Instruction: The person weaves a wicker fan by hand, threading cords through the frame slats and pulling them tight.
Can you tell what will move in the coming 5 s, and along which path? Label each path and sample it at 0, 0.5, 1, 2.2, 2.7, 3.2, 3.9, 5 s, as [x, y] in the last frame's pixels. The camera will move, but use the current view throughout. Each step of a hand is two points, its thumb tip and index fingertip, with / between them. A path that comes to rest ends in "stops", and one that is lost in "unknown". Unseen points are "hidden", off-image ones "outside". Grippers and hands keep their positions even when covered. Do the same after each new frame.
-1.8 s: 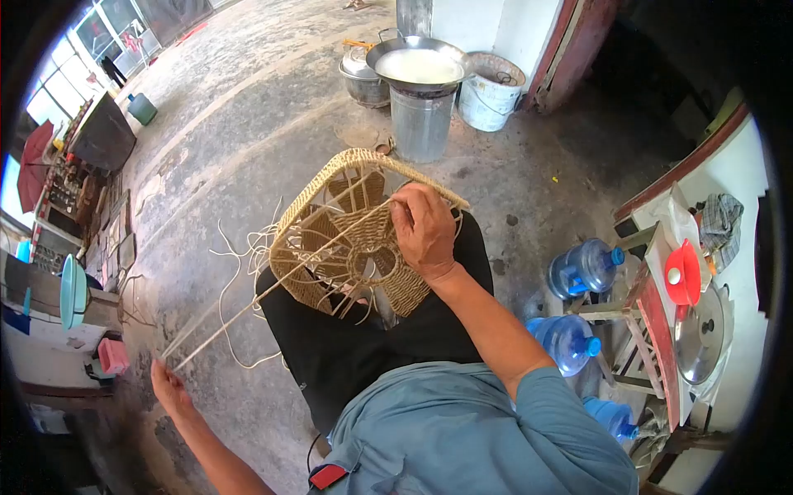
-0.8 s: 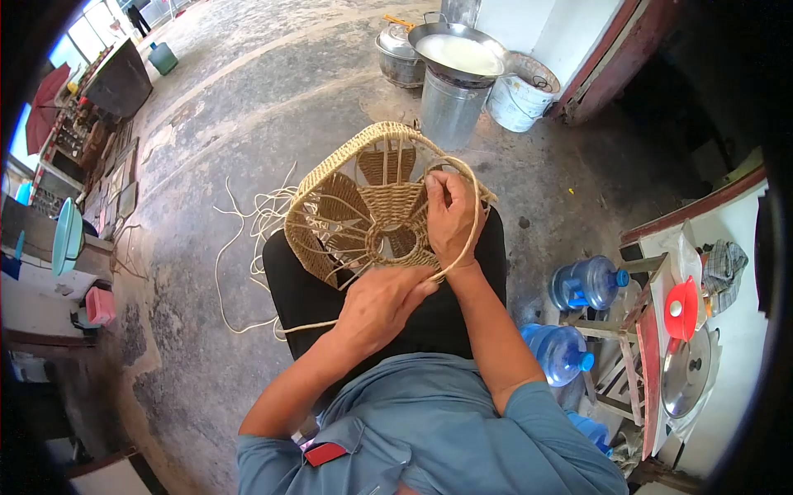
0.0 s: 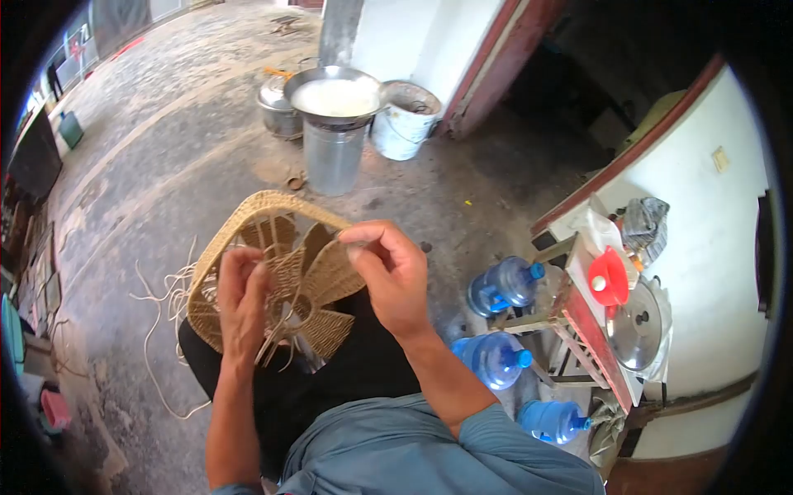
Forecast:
woven wicker fan frame: [280, 275] [282, 279] [284, 280] [271, 287] [271, 287] [264, 288] stops
beige weaving cord: [275, 332] [265, 346] [263, 353] [253, 346] [256, 347] [282, 198] [140, 296] [140, 410]
left hand: [263, 267]/[262, 257] [255, 277]/[252, 260] [255, 277]/[253, 264] [198, 203]/[197, 189] [237, 222]/[230, 202] [254, 251]/[244, 238] [80, 328]/[75, 322] unknown
right hand: [349, 251]/[342, 240] outside outside [287, 283]/[272, 252] [279, 286]/[270, 250] [277, 279]/[271, 252] [239, 273]/[245, 262] [237, 261]/[213, 216]

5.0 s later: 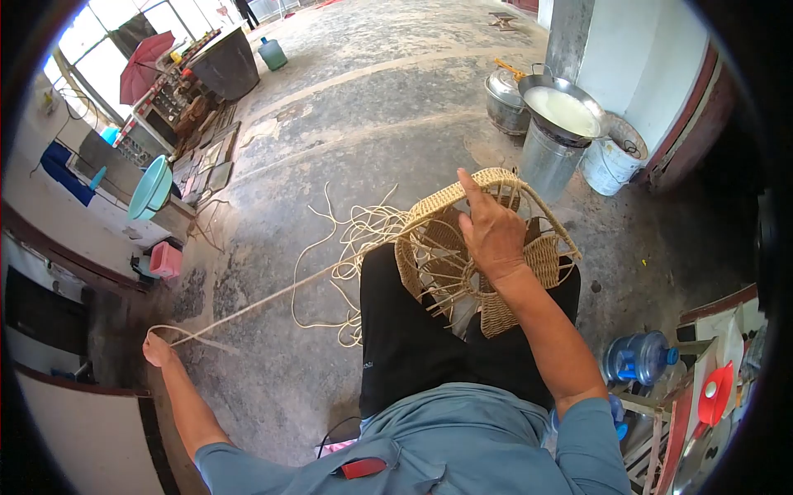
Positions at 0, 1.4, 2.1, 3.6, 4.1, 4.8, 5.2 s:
beige weaving cord: [266, 299] [521, 222] [547, 318] [301, 264] [369, 256] [448, 254] [524, 206]
left hand: [147, 332]/[151, 334] [541, 296]/[547, 287] [435, 333]/[430, 328] [222, 290]/[220, 284] [347, 313]/[348, 306] [414, 278]/[415, 269] [486, 234]/[496, 221]
right hand: [466, 216]/[464, 169] [590, 243]/[595, 225] [630, 286]/[634, 289] [474, 214]/[479, 190] [473, 213]/[482, 164] [481, 219]/[486, 202] [561, 220]/[557, 208]

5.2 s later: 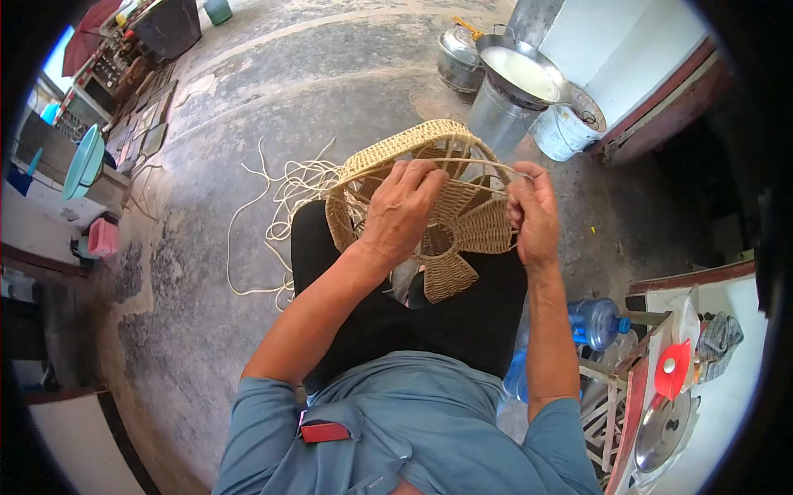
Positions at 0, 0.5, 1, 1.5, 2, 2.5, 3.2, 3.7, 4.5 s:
beige weaving cord: [477, 162] [503, 122] [470, 99] [453, 85] [493, 170] [574, 241] [534, 278] [521, 305] [387, 197]
left hand: [431, 191]/[443, 176] [448, 176]/[448, 170] [441, 195]/[448, 183] [441, 195]/[442, 183] [459, 201]/[468, 186] [477, 197]/[481, 190] [480, 179]/[485, 169] [483, 181]/[480, 166] [301, 190]/[292, 172]
right hand: [518, 180]/[514, 167] [517, 194]/[529, 176] [467, 172]/[487, 130] [458, 172]/[486, 132] [518, 192]/[522, 173] [625, 289]/[624, 292] [587, 302]/[584, 312] [569, 239]/[569, 231] [477, 188]/[482, 181]

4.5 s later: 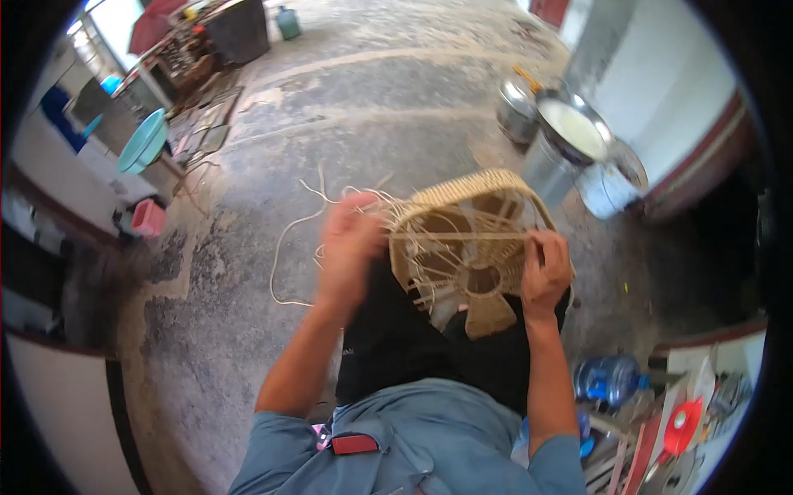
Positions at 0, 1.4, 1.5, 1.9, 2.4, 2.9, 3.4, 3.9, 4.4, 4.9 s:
woven wicker fan frame: [478, 250] [485, 250] [484, 249] [492, 249] [493, 248] [490, 251] [487, 251] [494, 248] [495, 248] [501, 247]
beige weaving cord: [452, 235] [500, 272] [501, 286] [534, 252] [514, 259] [477, 266] [482, 255] [518, 251] [467, 249] [346, 198]
left hand: [379, 216]/[372, 198] [422, 315]/[427, 301] [457, 331]/[463, 322] [534, 230]/[533, 220] [510, 233]/[507, 222] [446, 161]/[459, 168] [537, 163]/[539, 163] [506, 210]/[503, 199] [412, 193]/[416, 178] [227, 184]/[228, 170]
right hand: [529, 237]/[534, 231] [533, 233]/[533, 236] [530, 235]/[527, 238] [530, 235]/[523, 228] [524, 247]/[534, 235] [506, 253]/[511, 223] [497, 261]/[511, 220] [499, 256]/[511, 222] [485, 229]/[490, 220] [475, 219]/[487, 217]

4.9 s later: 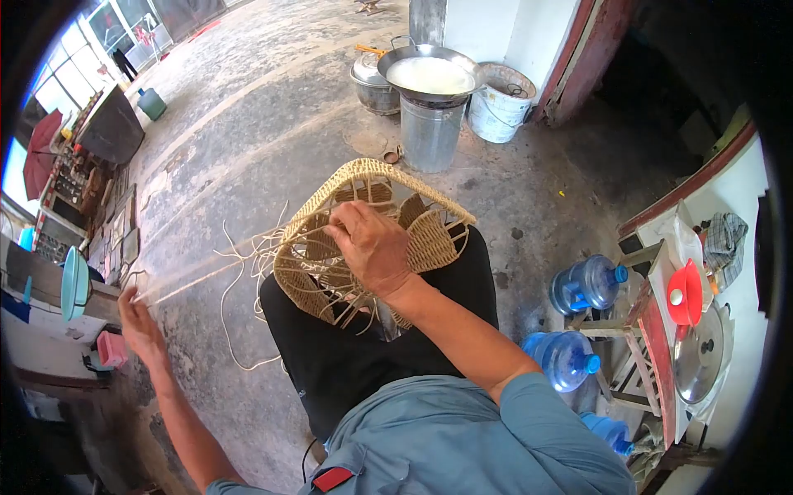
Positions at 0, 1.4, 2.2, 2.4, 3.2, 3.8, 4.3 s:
beige weaving cord: [217, 270] [284, 258] [343, 212] [364, 212] [356, 160] [302, 246] [467, 190]
left hand: [135, 302]/[131, 289] [249, 317]/[253, 310] [312, 272]/[311, 262] [340, 241]/[339, 229] [366, 220]/[365, 212] [365, 225]/[363, 214] [397, 215]/[394, 213]
right hand: [330, 230]/[339, 222] [329, 215]/[330, 169] [359, 218]/[362, 205] [394, 214]/[396, 201] [405, 229]/[407, 196] [383, 214]/[396, 174] [520, 188]/[524, 176]

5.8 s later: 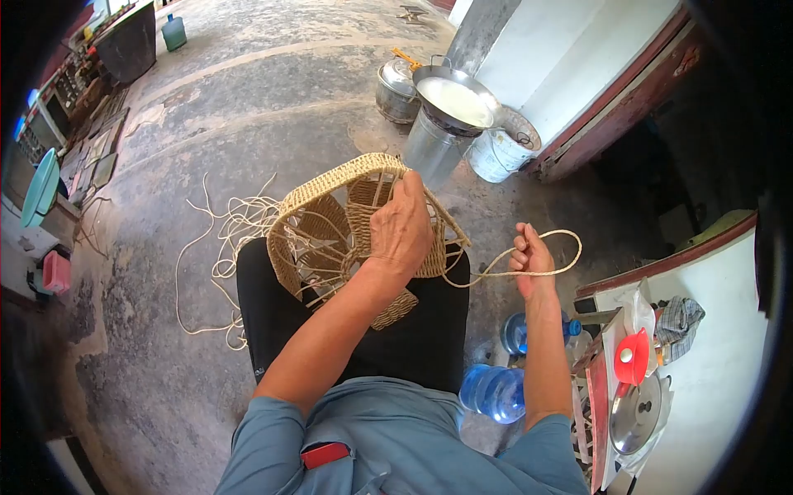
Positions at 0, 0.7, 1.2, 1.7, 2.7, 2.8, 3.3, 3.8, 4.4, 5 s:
beige weaving cord: [527, 272] [480, 191] [495, 258] [489, 261] [353, 189] [335, 190] [200, 215] [288, 223] [282, 223] [277, 237]
left hand: [418, 207]/[413, 192] [366, 208]/[364, 201] [349, 162]/[348, 156] [379, 155]/[374, 148] [314, 188]/[315, 173] [283, 187]/[283, 172] [103, 220]/[99, 211] [337, 216]/[341, 191] [347, 229]/[347, 206] [349, 219]/[351, 194]
right hand: [528, 225]/[520, 227] [449, 243]/[453, 222] [385, 237]/[388, 202] [369, 240]/[385, 201] [368, 219]/[374, 200] [361, 214]/[366, 201] [347, 205]/[358, 209] [351, 203]/[361, 213] [366, 207]/[367, 191] [368, 218]/[378, 215]

